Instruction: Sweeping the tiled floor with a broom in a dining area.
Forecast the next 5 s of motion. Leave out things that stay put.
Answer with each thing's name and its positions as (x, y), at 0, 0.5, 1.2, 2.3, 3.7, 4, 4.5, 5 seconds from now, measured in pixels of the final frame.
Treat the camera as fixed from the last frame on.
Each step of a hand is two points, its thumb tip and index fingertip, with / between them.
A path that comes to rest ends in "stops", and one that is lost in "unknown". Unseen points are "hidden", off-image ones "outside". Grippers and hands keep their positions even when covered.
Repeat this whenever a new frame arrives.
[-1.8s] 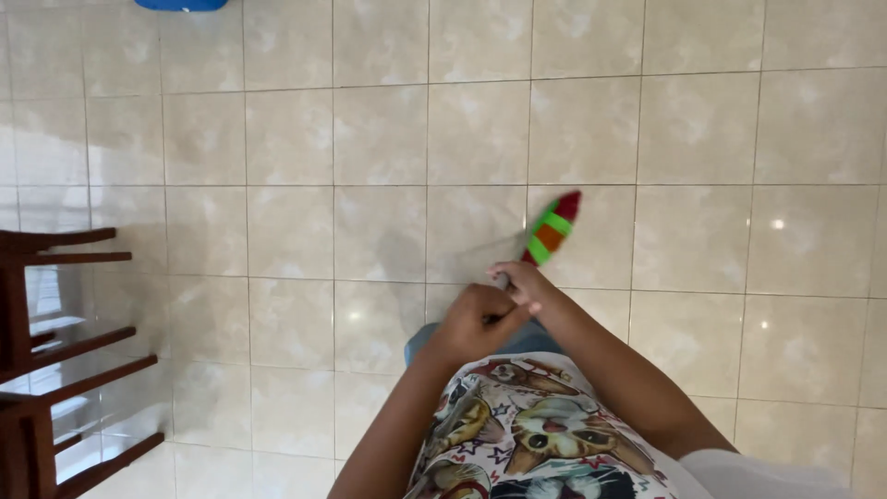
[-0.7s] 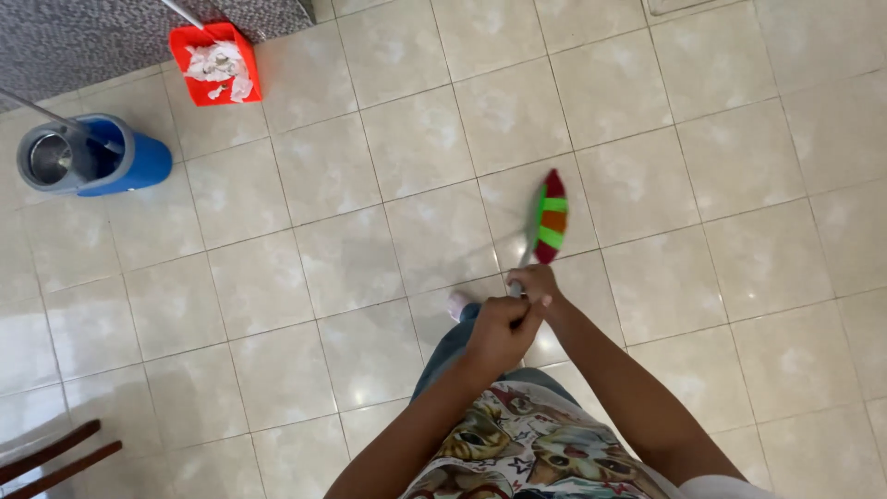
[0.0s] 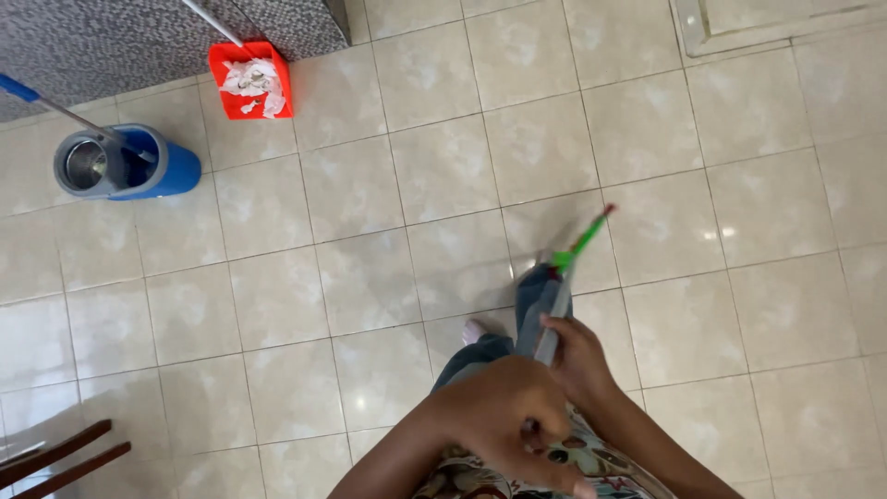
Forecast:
broom with green, red and orange head and grey handle: (572, 255) (590, 117) (659, 16) (399, 96) (485, 81) outside outside outside
left hand: (575, 493)/(508, 453) (594, 192)/(560, 214) (702, 72)/(632, 89) (487, 144)/(470, 190) (577, 65)/(561, 105) outside outside outside
right hand: (549, 317)/(545, 322) (547, 193)/(551, 201) (596, 135)/(595, 144) (433, 199)/(439, 199) (487, 158)/(499, 160) (500, 75)/(506, 83) (487, 26)/(493, 29) outside

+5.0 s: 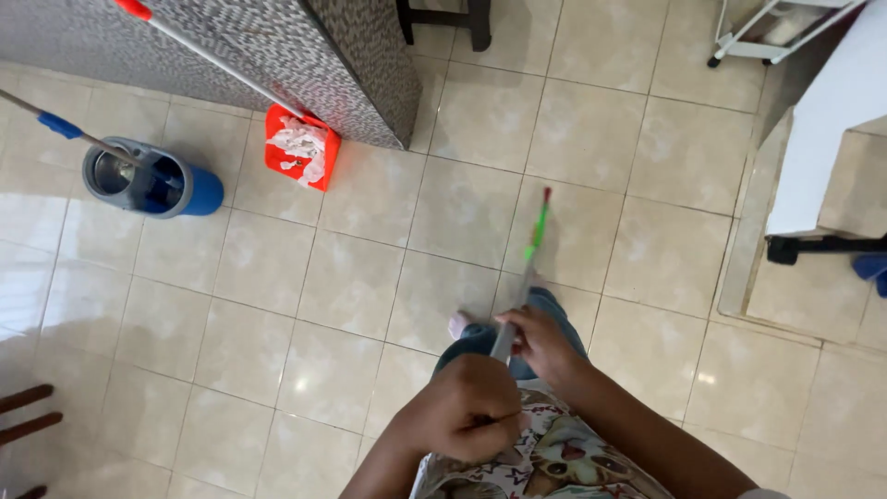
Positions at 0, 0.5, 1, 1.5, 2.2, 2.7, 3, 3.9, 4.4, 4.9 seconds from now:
broom with green, red and orange head and grey handle: (535, 247) (599, 164) (439, 230) (454, 270) outside (309, 479) (268, 457) outside (155, 418) outside
left hand: (520, 423)/(476, 424) (593, 265)/(586, 278) (532, 335)/(515, 368) (472, 374)/(469, 390) outside outside outside outside outside outside
right hand: (499, 315)/(508, 318) (560, 239)/(567, 240) (467, 293)/(471, 289) (477, 310)/(484, 303) outside (391, 410)/(396, 408) (355, 396)/(357, 394) (309, 489)/(313, 490) (259, 402)/(263, 402) outside

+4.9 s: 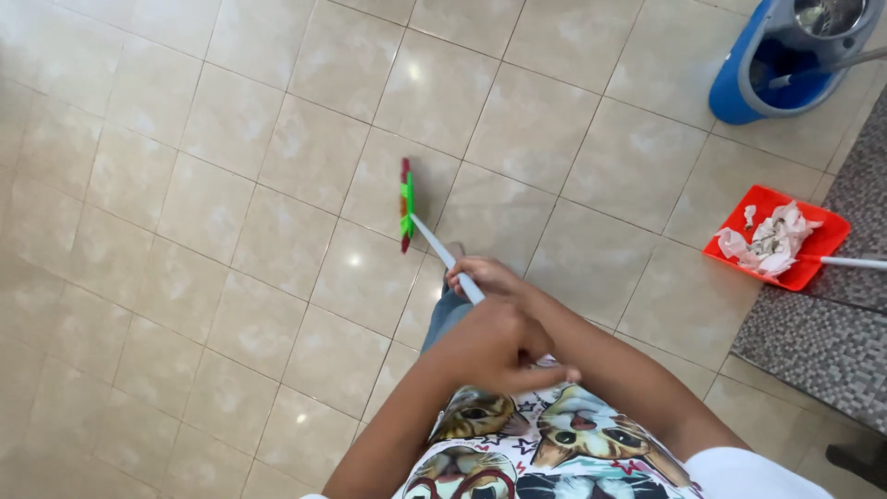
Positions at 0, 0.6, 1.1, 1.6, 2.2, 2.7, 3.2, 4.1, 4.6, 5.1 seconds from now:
broom with green, red and orange head and grey handle: (409, 213) (544, 192) (575, 346) (635, 301) (813, 242) (642, 238) (809, 243) (766, 196) outside outside
left hand: (568, 380)/(513, 370) (493, 280)/(447, 257) (506, 365)/(481, 324) (603, 344)/(567, 295) (770, 429)/(741, 422) (853, 408)/(785, 385) outside/(843, 445) outside outside outside
right hand: (452, 269)/(449, 274) (513, 236)/(509, 239) (528, 335)/(509, 329) (558, 281)/(546, 289) (646, 283)/(645, 287) (591, 291)/(589, 291) (685, 319)/(687, 314) (679, 268)/(677, 269) (764, 303)/(764, 297) outside/(885, 213)

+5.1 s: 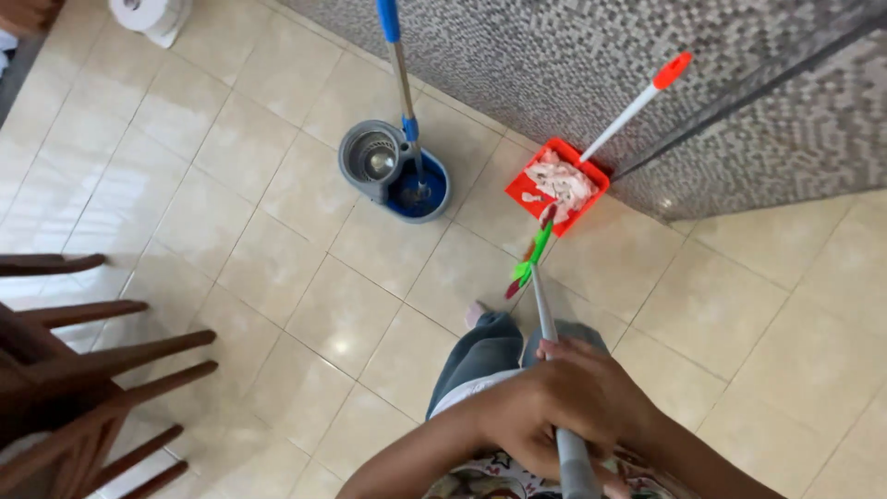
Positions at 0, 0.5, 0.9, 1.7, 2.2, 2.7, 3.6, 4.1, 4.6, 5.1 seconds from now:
broom with green, red and orange head and grey handle: (532, 261) (595, 287) (610, 307) (652, 280) (612, 205) (590, 157) (649, 236) (626, 242) (521, 160) (533, 146)
red long-handled dustpan: (560, 184) (560, 184) (570, 193) (550, 185) (507, 183) (514, 154) (511, 166) (495, 160) stops
left hand: (601, 477)/(593, 460) (611, 275)/(632, 250) (650, 120)/(648, 73) (564, 84)/(565, 72) (495, 26)/(486, 20) outside (476, 15)/(466, 16) (470, 43)/(457, 34) (486, 49)/(477, 43) (479, 46)/(471, 40)
right hand: (565, 366)/(545, 354) (602, 335)/(594, 343) (616, 352)/(601, 350) (629, 344)/(618, 348) (565, 289)/(563, 296) (566, 250)/(566, 244) (584, 326)/(595, 324) (542, 318)/(541, 336) (475, 272)/(474, 281) (487, 305)/(496, 297)

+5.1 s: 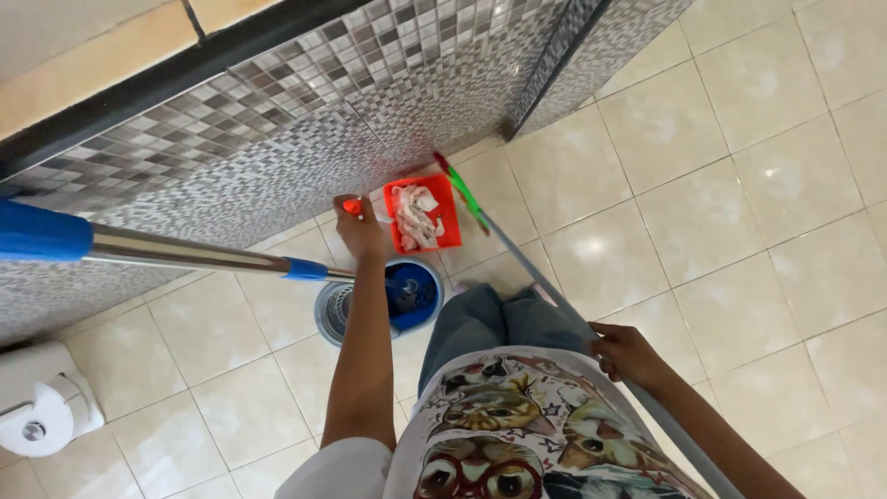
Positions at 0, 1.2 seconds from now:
left hand: (364, 197)/(354, 200) (339, 215)/(327, 218)
right hand: (592, 346)/(583, 328) (556, 323)/(553, 322)

